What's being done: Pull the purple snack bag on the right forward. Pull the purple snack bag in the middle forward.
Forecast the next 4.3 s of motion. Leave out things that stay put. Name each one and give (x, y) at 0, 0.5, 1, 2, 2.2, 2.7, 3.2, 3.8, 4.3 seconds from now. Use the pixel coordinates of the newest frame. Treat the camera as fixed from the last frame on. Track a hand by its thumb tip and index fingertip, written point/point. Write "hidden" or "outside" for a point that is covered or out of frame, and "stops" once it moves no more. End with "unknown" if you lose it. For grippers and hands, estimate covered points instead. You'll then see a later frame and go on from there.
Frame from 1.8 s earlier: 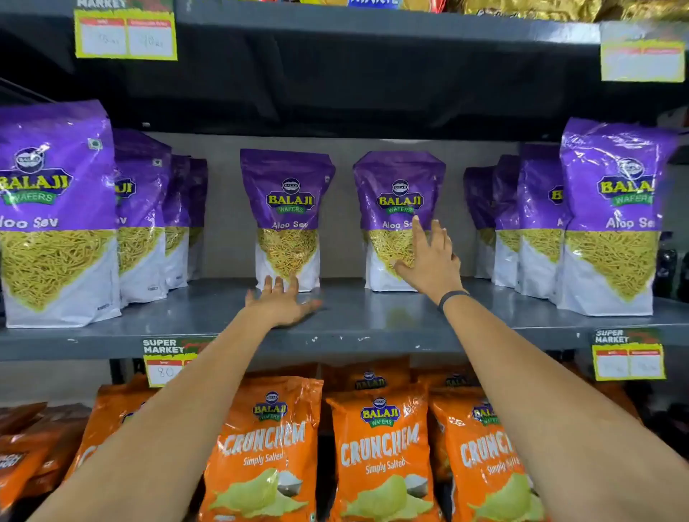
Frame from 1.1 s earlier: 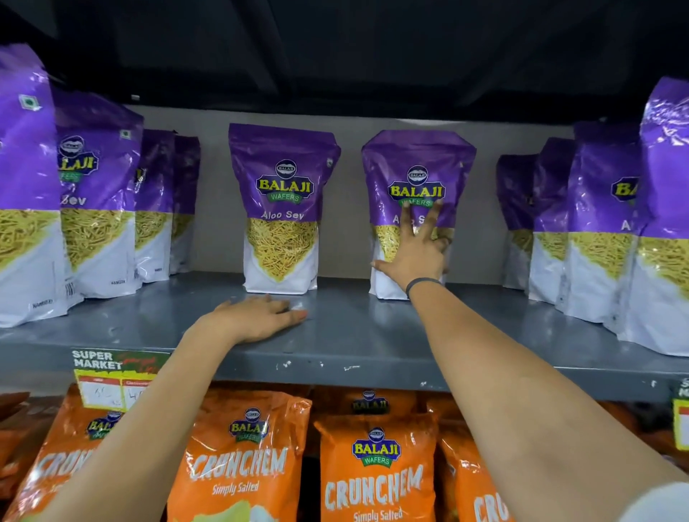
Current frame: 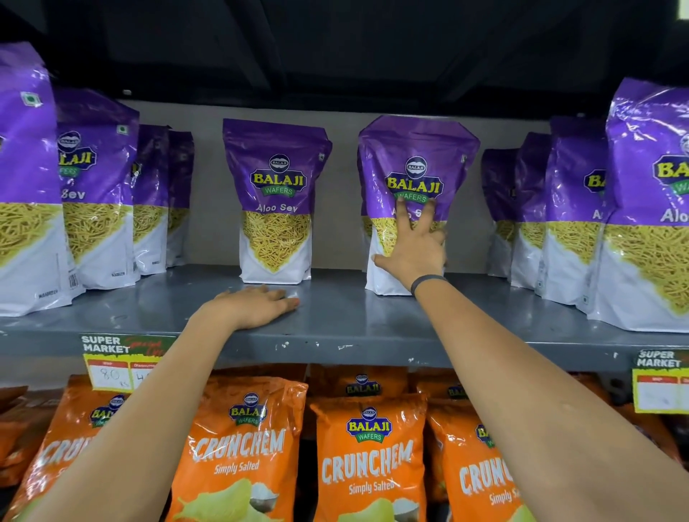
purple Aloo Sev snack bag: (415, 203) (422, 203) (433, 201) (443, 198) stops
left hand: (295, 299)/(284, 289) (288, 298)/(284, 288) (285, 297)/(282, 292) (286, 297)/(284, 288) (287, 298)/(285, 289) (287, 297)/(285, 294) (286, 297)/(282, 299) (201, 288)/(200, 278) (196, 295)/(205, 291)
right hand: (373, 258)/(403, 199) (377, 262)/(411, 199) (384, 264)/(422, 200) (386, 268)/(435, 199) (385, 278)/(447, 221) (391, 286)/(444, 233) (390, 281)/(450, 231) (300, 226)/(314, 189) (229, 227)/(271, 183)

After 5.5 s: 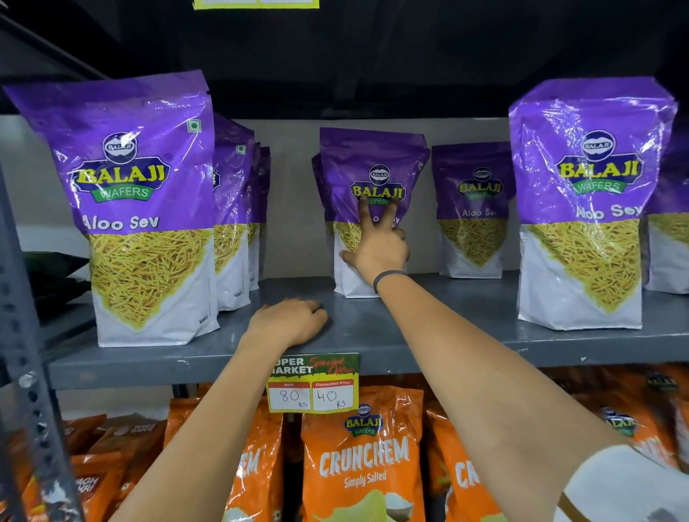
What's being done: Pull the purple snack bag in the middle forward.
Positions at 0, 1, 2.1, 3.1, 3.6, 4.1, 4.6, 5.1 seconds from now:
purple Aloo Sev snack bag: (372, 211) (385, 209) (401, 206) (410, 208) (403, 208) stops
left hand: (322, 308)/(320, 304) (322, 308)/(317, 305) (320, 309)/(319, 311) (321, 309)/(317, 311) (320, 309)/(320, 317) (322, 312)/(319, 323) (322, 308)/(321, 317) (323, 310)/(322, 312)
right hand: (343, 251)/(365, 196) (345, 259)/(375, 189) (359, 279)/(391, 215) (396, 285)/(454, 230) (374, 308)/(431, 253) (375, 309)/(427, 245) (371, 300)/(420, 242) (370, 299)/(418, 241)

